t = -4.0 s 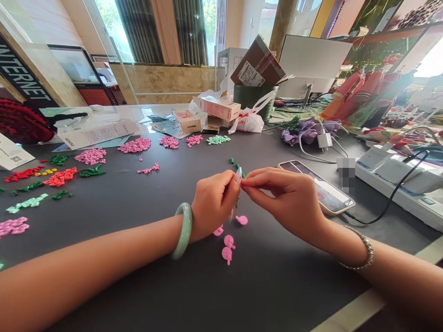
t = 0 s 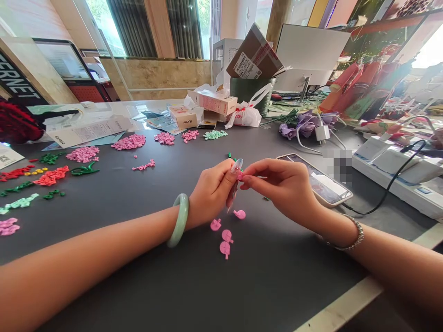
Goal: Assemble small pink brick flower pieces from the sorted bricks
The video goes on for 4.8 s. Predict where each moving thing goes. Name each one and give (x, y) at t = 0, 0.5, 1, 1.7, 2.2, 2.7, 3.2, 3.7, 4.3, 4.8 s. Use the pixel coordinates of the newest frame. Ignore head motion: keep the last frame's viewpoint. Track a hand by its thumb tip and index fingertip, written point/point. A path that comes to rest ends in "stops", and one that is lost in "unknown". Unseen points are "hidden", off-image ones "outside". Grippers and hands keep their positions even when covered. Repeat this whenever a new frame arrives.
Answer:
tiny pink brick: (242, 176) (241, 184) (243, 198) (241, 198) (241, 187) (244, 177) (244, 164) hidden hidden hidden
left hand: (242, 165)/(232, 189) (237, 157)/(229, 184) (236, 152)/(228, 180) (237, 153)/(229, 183) (234, 153)/(227, 181) (243, 167)/(232, 190) (245, 177)/(233, 196) (251, 190)/(233, 205) (254, 187)/(242, 199) (247, 175)/(237, 192)
right hand: (238, 179)/(244, 183) (238, 187)/(241, 188) (247, 194)/(246, 203) (248, 196)/(249, 206) (239, 189)/(242, 194) (240, 178)/(244, 181) (236, 157)/(243, 161) (175, 142)/(173, 146) (184, 143)/(183, 146) (185, 151)/(184, 146)

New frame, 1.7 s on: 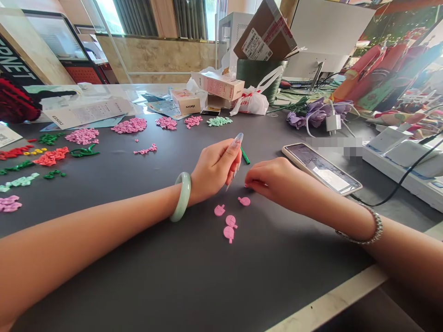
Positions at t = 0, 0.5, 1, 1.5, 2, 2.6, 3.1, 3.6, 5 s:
round pink brick petal: hidden hidden hidden hidden hidden hidden hidden (243, 153) (234, 148)
tiny pink brick: (246, 185) (246, 174) (251, 162) (253, 148) hidden hidden hidden hidden hidden
left hand: (247, 135)/(235, 167) (242, 136)/(233, 166) (251, 152)/(238, 175) (253, 162)/(239, 182) (260, 175)/(239, 190) (263, 171)/(249, 184) (257, 158)/(244, 177) (244, 142)/(235, 171) (233, 138)/(227, 167)
right hand: (252, 184)/(254, 194) (245, 176)/(247, 180) (247, 163)/(250, 166) (245, 140)/(251, 145) (178, 125)/(175, 130) (187, 129)/(185, 132) (187, 137)/(186, 131) (191, 139)/(194, 135) (229, 151)/(235, 152)

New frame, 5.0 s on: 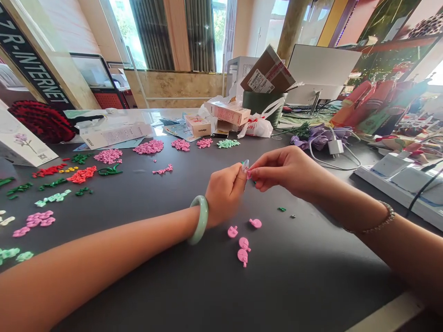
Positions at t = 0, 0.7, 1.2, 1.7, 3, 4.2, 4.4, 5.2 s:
right hand: (244, 177)/(248, 177) (248, 180)/(252, 182) (248, 180)/(254, 185) (239, 150)/(242, 152) (165, 167)/(170, 165) (238, 179)/(252, 178) (240, 177)/(252, 177) (244, 174)/(248, 178)

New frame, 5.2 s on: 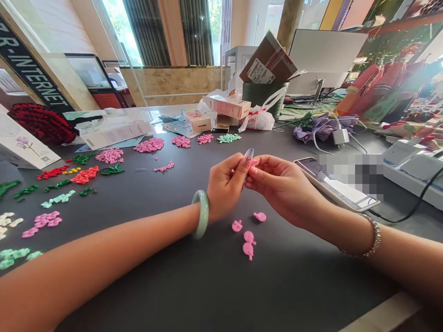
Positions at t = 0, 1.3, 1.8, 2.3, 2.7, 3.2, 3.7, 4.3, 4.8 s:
round pink brick petal: (253, 164) (255, 165) (247, 166) (250, 168) (251, 171) (250, 170) (255, 171) (250, 186) (249, 204)
left hand: (256, 156)/(239, 181) (260, 157)/(243, 184) (254, 149)/(240, 177) (256, 152)/(245, 179) (254, 151)/(243, 183) (251, 149)/(241, 182) (264, 163)/(246, 184) (240, 146)/(233, 175) (232, 137)/(228, 169)
right hand: (247, 166)/(251, 171) (246, 169)/(249, 175) (244, 171)/(245, 171) (244, 173)/(246, 166) (247, 174)/(245, 175) (247, 175)/(245, 172) (249, 173)/(254, 172) (248, 189)/(248, 190) (256, 205)/(252, 206)

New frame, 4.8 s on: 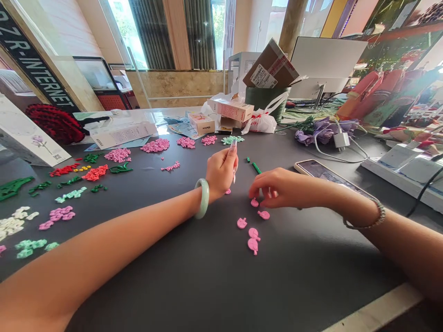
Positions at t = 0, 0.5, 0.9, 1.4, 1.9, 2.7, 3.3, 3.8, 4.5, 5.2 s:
round pink brick petal: (264, 215) (264, 215) (264, 215) (261, 218) (259, 220) (258, 170) (258, 167) (258, 166) (255, 166) (249, 195)
left hand: (239, 138)/(234, 168) (234, 137)/(230, 164) (239, 137)/(231, 166) (240, 138)/(232, 166) (240, 138)/(232, 166) (259, 158)/(247, 180) (258, 158)/(247, 180) (260, 158)/(247, 181) (253, 156)/(245, 178) (226, 138)/(227, 162)
right hand: (260, 203)/(257, 204) (269, 223)/(277, 224) (265, 220)/(272, 223) (264, 221)/(259, 225) (262, 223)/(258, 225) (261, 169)/(262, 172) (257, 166)/(259, 170) (259, 165)/(256, 170) (257, 167)/(256, 169) (236, 187)/(234, 188)

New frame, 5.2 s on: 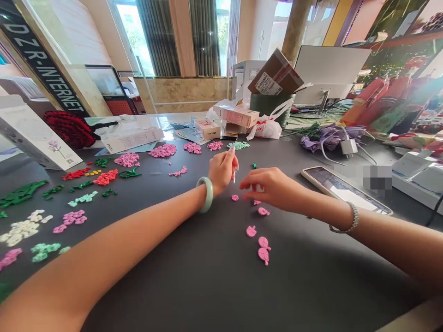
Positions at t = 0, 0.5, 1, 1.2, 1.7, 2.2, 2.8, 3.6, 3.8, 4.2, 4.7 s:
round pink brick petal: (235, 197) (228, 194) (230, 159) (229, 159) hidden hidden hidden hidden hidden (233, 161) (250, 171)
left hand: (234, 145)/(235, 168) (224, 147)/(230, 164) (228, 148)/(232, 163) (228, 147)/(232, 163) (240, 153)/(239, 172) (244, 159)/(240, 178) (254, 165)/(247, 182) (253, 163)/(248, 182) (236, 150)/(238, 171) (231, 149)/(235, 165) (248, 157)/(248, 177)
right hand: (244, 193)/(241, 194) (235, 197)/(230, 201) (234, 155)/(234, 159) (231, 155)/(230, 159) (211, 159)/(209, 158) (185, 172)/(179, 170) (191, 170)/(189, 176) (192, 172)/(193, 175) (215, 150)/(219, 151) (248, 159)/(249, 156) (251, 169)/(253, 167)

